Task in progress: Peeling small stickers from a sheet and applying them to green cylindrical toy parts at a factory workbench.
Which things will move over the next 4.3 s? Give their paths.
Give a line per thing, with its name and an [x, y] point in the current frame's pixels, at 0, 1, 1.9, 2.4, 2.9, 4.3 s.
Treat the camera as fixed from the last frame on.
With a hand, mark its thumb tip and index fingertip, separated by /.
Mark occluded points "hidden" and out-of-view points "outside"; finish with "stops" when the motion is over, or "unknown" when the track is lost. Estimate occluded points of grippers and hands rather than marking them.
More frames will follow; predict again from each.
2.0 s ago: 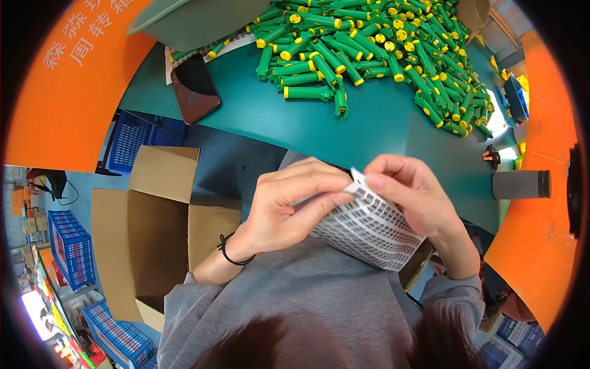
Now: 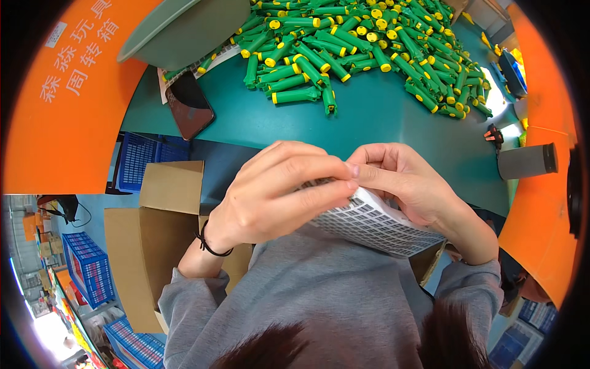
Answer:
white barcode sticker sheet: [378, 226] [366, 224] [361, 214] [359, 223] [393, 247] [394, 249]
left hand: [339, 205]/[353, 189] [337, 197]/[339, 184] [310, 178]/[310, 168] [336, 203]/[325, 147] [354, 227]/[362, 209] [349, 223]/[376, 214]
right hand: [350, 169]/[348, 182] [365, 172]/[360, 182] [367, 175]/[355, 189] [351, 185]/[344, 197] [348, 184]/[325, 188] [341, 177]/[323, 193]

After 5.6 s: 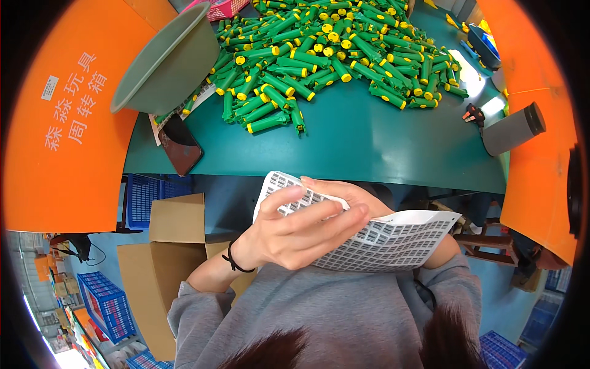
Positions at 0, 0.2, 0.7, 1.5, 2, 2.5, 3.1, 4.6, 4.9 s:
white barcode sticker sheet: [369, 238] [372, 236] [362, 205] [363, 163] [364, 157] [355, 159] [359, 174] [305, 212] [305, 212]
left hand: [333, 215]/[357, 219] [335, 220]/[356, 218] [314, 184]/[298, 144] [325, 157]/[317, 144] [330, 146]/[327, 139] [319, 151]/[316, 128] [322, 170]/[320, 148] [287, 213]/[278, 184] [286, 209]/[270, 176]
right hand: [311, 175]/[292, 192] [314, 176]/[293, 193] [348, 147]/[344, 157] [341, 118]/[343, 125] [343, 119]/[343, 128] [336, 136]/[340, 145] [332, 155]/[334, 164] [332, 201]/[334, 195] [333, 201]/[333, 198]

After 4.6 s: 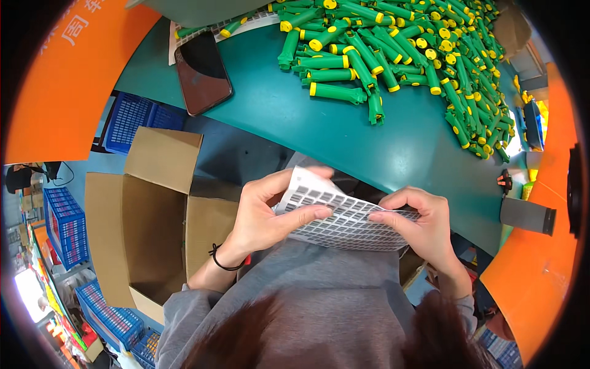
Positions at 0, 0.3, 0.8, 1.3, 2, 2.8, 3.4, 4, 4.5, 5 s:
white barcode sticker sheet: [346, 220] [349, 222] [352, 226] [368, 250] [362, 219] [342, 231] [344, 206] [349, 205] [346, 199] [345, 201]
left hand: [325, 214]/[327, 176] [330, 212]/[325, 165] [330, 200]/[325, 188] [343, 237]/[342, 219] [351, 250]/[324, 234] [325, 216]/[326, 227] [352, 243]/[335, 244] [353, 251]/[348, 252] [355, 248]/[348, 247] [352, 242]/[349, 245]
right hand: [377, 218]/[381, 212] [379, 219]/[378, 214] [363, 211]/[364, 209] [380, 220]/[363, 230] [372, 217]/[366, 219] [356, 225]/[339, 226] [357, 194]/[351, 194] [367, 198]/[361, 201] [368, 195]/[357, 189] [364, 187]/[358, 186]

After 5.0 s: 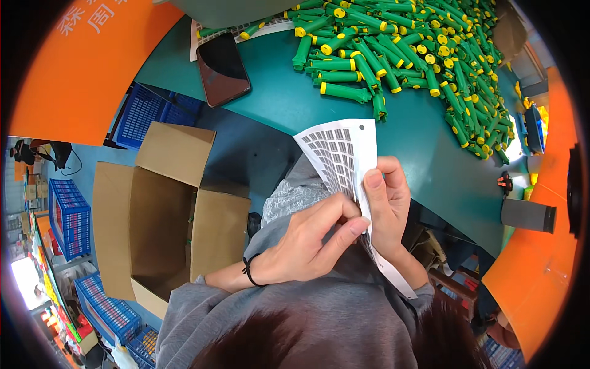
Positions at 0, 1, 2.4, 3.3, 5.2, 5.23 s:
white barcode sticker sheet: [350, 184] [341, 185] [342, 201] [330, 210] [417, 171] [413, 173]
left hand: [357, 224]/[354, 227] [350, 218]/[348, 220] [332, 224]/[330, 223] [274, 173]/[281, 149] [363, 128]/[356, 121] [368, 130]/[359, 123]
right hand: [367, 171]/[362, 170] [363, 166]/[354, 168] [350, 222]/[338, 215] [354, 200]/[329, 198] [413, 134]/[416, 142] [413, 136]/[415, 142]

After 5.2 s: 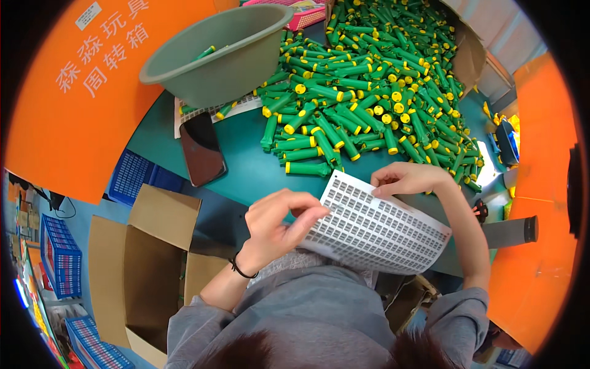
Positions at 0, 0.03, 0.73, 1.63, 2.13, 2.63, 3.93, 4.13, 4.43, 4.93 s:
white barcode sticker sheet: [378, 229] [375, 231] [345, 280] stops
small barcode sticker: [328, 210] [336, 211] [361, 210] [360, 190] [362, 194] [351, 215] [383, 197] stops
green cylindrical toy part with yellow cap: [390, 140] [390, 140] [390, 140] [390, 140] [390, 140] [390, 140] [366, 200] stops
left hand: [319, 206]/[312, 201] [324, 206]/[315, 202] [347, 213]/[341, 206] [354, 198]/[352, 195] [351, 195]/[351, 185] [340, 214]/[344, 206] [373, 196]/[372, 193] [372, 197]/[371, 194] stops
right hand: [374, 195]/[379, 200] [375, 196]/[379, 200] [368, 204]/[364, 205] [366, 199]/[368, 184] [369, 204]/[370, 197] [359, 219]/[360, 210] [380, 211]/[380, 185] [378, 213]/[377, 188] stops

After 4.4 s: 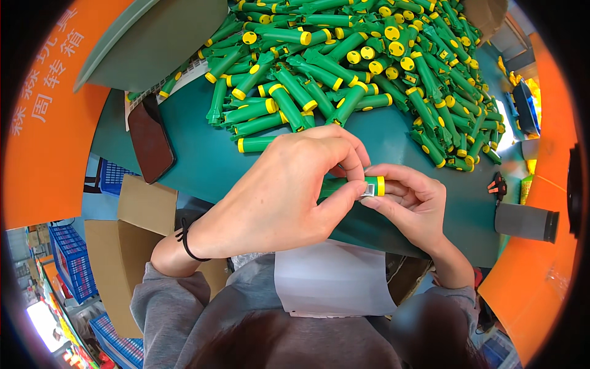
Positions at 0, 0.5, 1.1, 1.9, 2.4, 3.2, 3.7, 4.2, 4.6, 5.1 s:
white barcode sticker sheet: [332, 280] [332, 280] [332, 280] [332, 280] [325, 272] [305, 277] [294, 278] [298, 282] [303, 271] [296, 265]
green cylindrical toy part with yellow cap: [348, 185] [347, 187] [348, 188] [221, 14] hidden hidden hidden hidden hidden hidden
left hand: [356, 190]/[353, 185] [352, 190]/[352, 183] [355, 192]/[347, 172] [201, 12]/[208, 44] [256, 302]/[283, 274] [268, 277]/[268, 255] [260, 275]/[234, 226] [265, 257]/[268, 253] [267, 227]/[269, 232] [260, 223]/[259, 231]
right hand: [370, 201]/[366, 168] [369, 203]/[366, 168] [368, 208]/[367, 173] [376, 290]/[364, 256] [384, 298]/[382, 294] [329, 286]/[330, 262] [336, 273]/[332, 265] [316, 262]/[312, 251] [316, 234]/[306, 230] [309, 230]/[302, 228]

